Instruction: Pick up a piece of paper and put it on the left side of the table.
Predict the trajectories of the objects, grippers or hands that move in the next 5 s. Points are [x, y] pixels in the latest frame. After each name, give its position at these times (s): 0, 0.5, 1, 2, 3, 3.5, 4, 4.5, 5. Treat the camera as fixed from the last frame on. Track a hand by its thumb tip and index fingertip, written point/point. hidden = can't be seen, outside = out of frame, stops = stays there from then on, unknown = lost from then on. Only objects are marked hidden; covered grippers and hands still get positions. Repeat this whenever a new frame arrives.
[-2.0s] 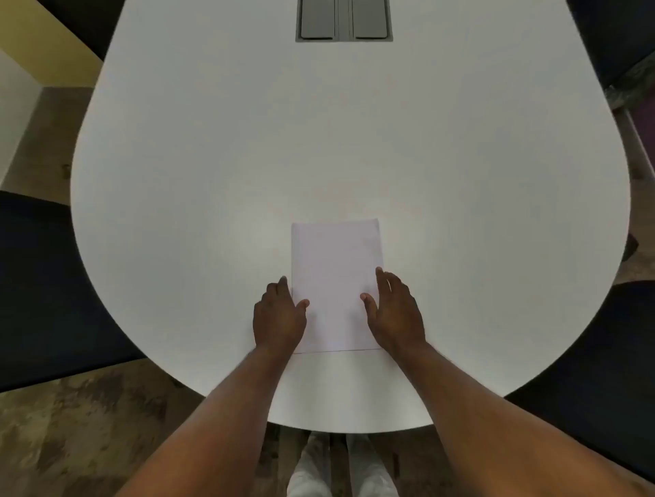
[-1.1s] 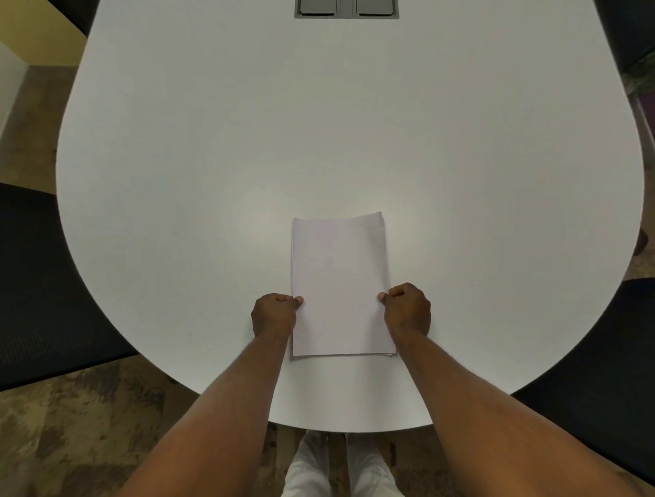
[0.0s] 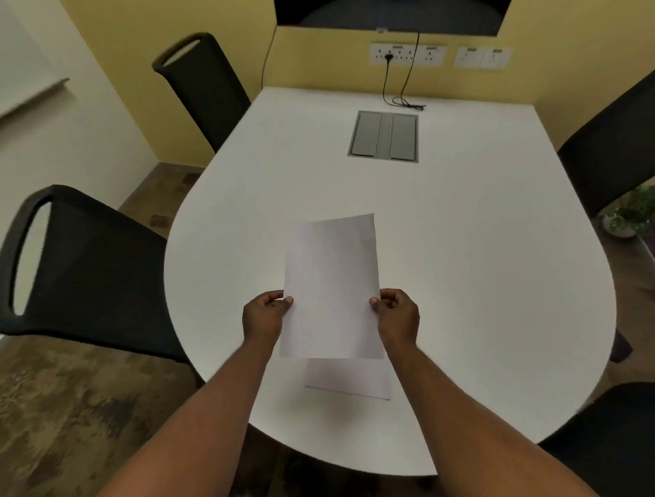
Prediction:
white sheet of paper: [332, 288] [258, 262] [133, 244] [78, 126] [134, 65] [198, 36] [242, 56] [266, 94] [278, 121]
left hand: [290, 300]/[285, 296] [204, 283]/[202, 279] [65, 242]/[70, 241] [35, 121]/[33, 124] [116, 54]/[118, 59] [187, 24]/[186, 26] [242, 43]/[241, 44] [270, 84]/[270, 85] [279, 111]/[279, 113]
right hand: [372, 301]/[377, 297] [306, 273]/[310, 268] [187, 263]/[197, 257] [113, 149]/[117, 148] [147, 90]/[151, 90] [203, 60]/[206, 58] [238, 76]/[239, 75] [256, 107]/[256, 106] [270, 132]/[272, 134]

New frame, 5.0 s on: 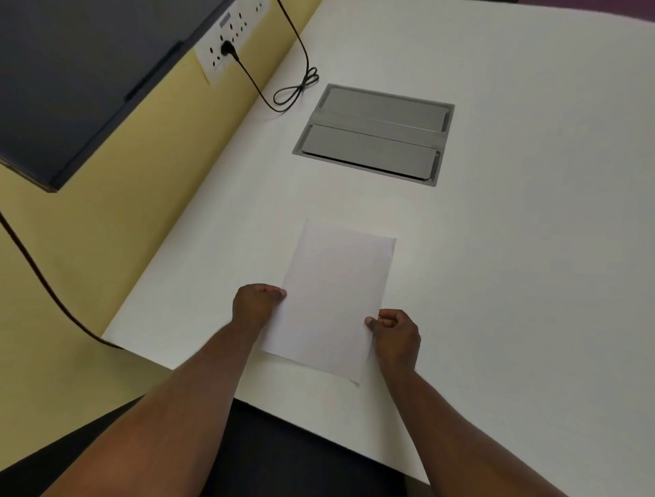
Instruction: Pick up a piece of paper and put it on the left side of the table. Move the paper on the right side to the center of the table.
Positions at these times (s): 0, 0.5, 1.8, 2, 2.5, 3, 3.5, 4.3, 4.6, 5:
left hand: [286, 293]/[283, 296] [284, 299]/[280, 297] [303, 299]/[281, 284] [337, 313]/[310, 288] [638, 468]/[569, 399] unknown
right hand: [367, 319]/[377, 314] [368, 318]/[380, 314] [425, 360]/[452, 343] [477, 395]/[507, 371] outside unknown

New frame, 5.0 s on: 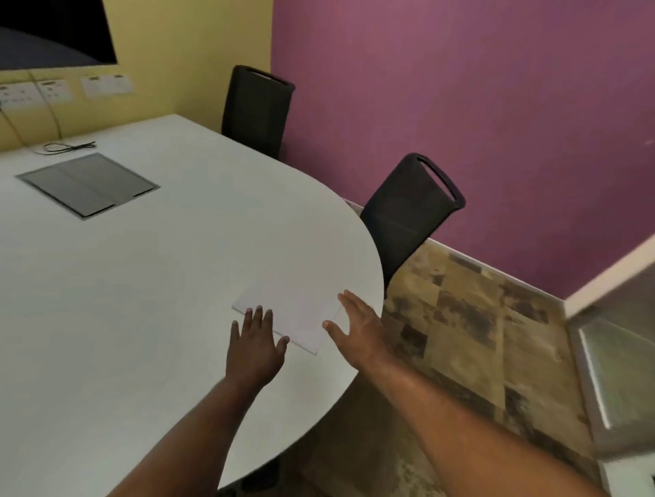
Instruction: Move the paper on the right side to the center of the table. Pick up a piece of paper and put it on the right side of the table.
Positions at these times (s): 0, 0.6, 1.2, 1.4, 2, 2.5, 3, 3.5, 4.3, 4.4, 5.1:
white sheet of paper: [292, 313] [292, 313] [292, 313] [292, 313] [292, 309] [297, 304] [298, 294] [286, 277] [187, 355] [165, 368] [67, 366]
left hand: [284, 334]/[266, 309] [289, 329]/[265, 315] [295, 319]/[273, 319] [290, 320]/[270, 323] [279, 324]/[262, 324] [278, 317]/[268, 316] [279, 306]/[269, 306] [261, 291]/[250, 289] [98, 377]/[88, 366] [67, 396]/[59, 382] outside
right hand: [326, 321]/[341, 293] [320, 282]/[317, 266] [312, 286]/[306, 275] [311, 291]/[307, 281] [312, 287]/[304, 279] [315, 280]/[308, 278] [318, 271]/[316, 275] [307, 256]/[301, 252] [238, 311]/[227, 307] [225, 320]/[214, 312] [145, 330]/[139, 320]

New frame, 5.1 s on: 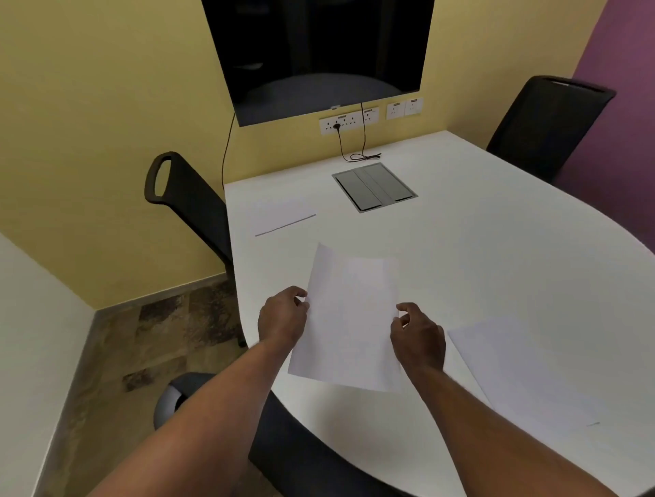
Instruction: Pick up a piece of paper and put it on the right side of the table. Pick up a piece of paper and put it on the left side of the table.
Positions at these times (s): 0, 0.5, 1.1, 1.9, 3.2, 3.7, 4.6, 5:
white sheet of paper: [349, 321] [356, 332] [361, 352] [364, 356] stops
left hand: [305, 302]/[306, 294] [321, 310]/[325, 305] [331, 327]/[336, 323] [329, 335]/[334, 331] [379, 351]/[373, 320] [487, 410]/[464, 365] [519, 365]/[485, 345] [507, 369]/[475, 359]
right hand: [400, 320]/[398, 310] [398, 339]/[397, 330] [396, 366]/[398, 358] [397, 372]/[400, 363] [458, 378]/[479, 351] [566, 418]/[575, 378] [588, 362]/[585, 336] [563, 350]/[557, 330]

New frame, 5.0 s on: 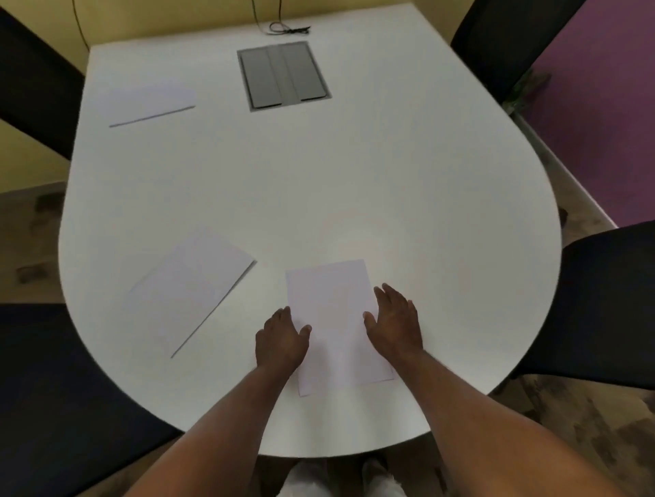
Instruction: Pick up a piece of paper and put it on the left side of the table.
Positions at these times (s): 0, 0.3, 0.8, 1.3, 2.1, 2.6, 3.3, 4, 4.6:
white sheet of paper: [337, 325] [337, 325] [337, 325] [339, 331] [349, 336] [384, 307] [539, 266] [555, 212] [517, 215]
left hand: [306, 325]/[284, 309] [310, 327]/[287, 321] [305, 329]/[288, 322] [297, 333]/[291, 322] [303, 321]/[288, 317] [320, 314]/[327, 315] [478, 287]/[490, 286] [507, 230]/[511, 235] [492, 236]/[495, 242]
right hand: [370, 311]/[380, 288] [373, 321]/[380, 299] [376, 324]/[378, 307] [380, 318]/[379, 308] [388, 315]/[388, 319] [432, 284]/[437, 288] [595, 230]/[600, 231] [598, 174]/[601, 176] [537, 185]/[543, 185]

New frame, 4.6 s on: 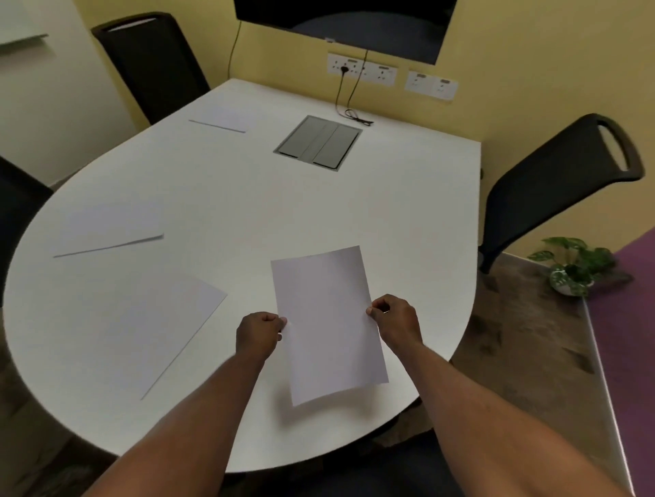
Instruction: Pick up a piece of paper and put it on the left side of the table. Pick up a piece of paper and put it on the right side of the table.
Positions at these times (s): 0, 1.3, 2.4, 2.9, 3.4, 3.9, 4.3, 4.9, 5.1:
white sheet of paper: [327, 323] [323, 345] stops
left hand: [284, 321]/[284, 329] [286, 344]/[280, 342] [268, 352]/[246, 336] [202, 387]/[183, 356] [44, 410]/[44, 364] [43, 364]/[49, 327] [89, 322]/[94, 296] [125, 313]/[128, 296] [126, 311]/[128, 295]
right hand: [370, 310]/[372, 312] [356, 324]/[355, 320] [352, 328]/[365, 306] [305, 353]/[317, 319] [176, 373]/[203, 333] [155, 359]/[182, 326] [167, 329]/[194, 307] [174, 328]/[201, 317] [170, 326]/[197, 315]

